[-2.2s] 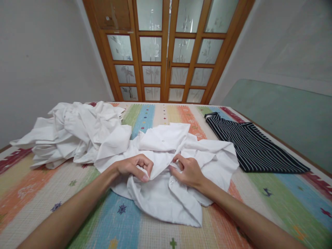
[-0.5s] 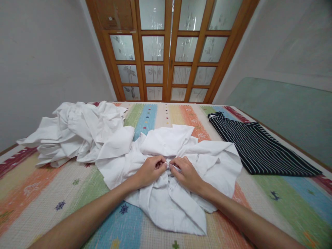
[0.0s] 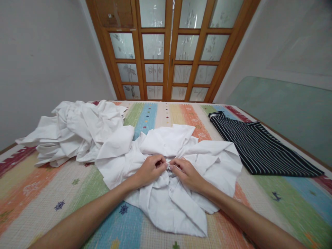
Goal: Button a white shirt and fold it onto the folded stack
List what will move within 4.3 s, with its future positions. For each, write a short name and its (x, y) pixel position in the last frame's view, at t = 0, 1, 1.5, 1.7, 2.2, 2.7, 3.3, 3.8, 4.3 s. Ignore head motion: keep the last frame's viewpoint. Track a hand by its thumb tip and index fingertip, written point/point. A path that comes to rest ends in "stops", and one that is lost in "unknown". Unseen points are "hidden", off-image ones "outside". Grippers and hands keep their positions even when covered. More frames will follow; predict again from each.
left hand: (168, 165)/(166, 169) (155, 149)/(153, 151) (170, 160)/(169, 156) (171, 160)/(166, 158) (160, 150)/(158, 155) (166, 151)/(165, 155) (167, 151)/(164, 152) (167, 149)/(166, 150) (165, 148)/(165, 151)
right hand: (171, 166)/(169, 171) (177, 152)/(177, 144) (175, 145)/(174, 144) (176, 149)/(173, 151) (169, 154)/(170, 148) (169, 153)/(169, 155) (171, 151)/(171, 147) (171, 149)/(170, 147) (170, 152)/(168, 150)

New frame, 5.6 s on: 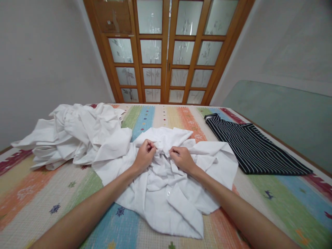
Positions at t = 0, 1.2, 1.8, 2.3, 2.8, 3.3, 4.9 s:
white button-up shirt: (166, 177) (166, 178) (166, 179) (166, 180) (166, 183) (168, 185) (34, 92)
left hand: (156, 149)/(153, 148) (161, 156)/(159, 158) (160, 152)/(159, 157) (162, 153)/(160, 157) (164, 157)/(164, 161) (148, 146)/(149, 151) (22, 90)/outside

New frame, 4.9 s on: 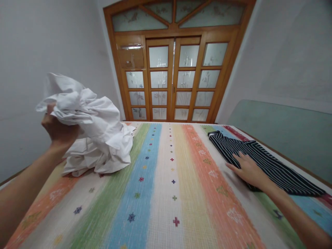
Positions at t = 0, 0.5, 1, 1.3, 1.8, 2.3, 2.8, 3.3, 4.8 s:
white button-up shirt: (91, 118) (97, 133) (102, 145) (92, 133) (103, 141) (98, 147) stops
black striped shirt: (262, 164) (258, 165) (233, 165) (232, 163) (231, 164) (208, 171) (199, 186) (214, 190) (177, 141)
crumpled pile of white clothes: (91, 155) (91, 155) (91, 155) (76, 149) (88, 150) (87, 154) stops

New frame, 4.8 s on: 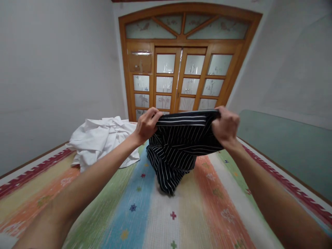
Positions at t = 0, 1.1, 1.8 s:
black striped shirt: (179, 142) (178, 171) (176, 171)
left hand: (158, 121)/(163, 118) (167, 169)/(174, 165) (167, 169)/(172, 168)
right hand: (216, 116)/(210, 116) (173, 169)/(172, 166) (174, 171)/(176, 170)

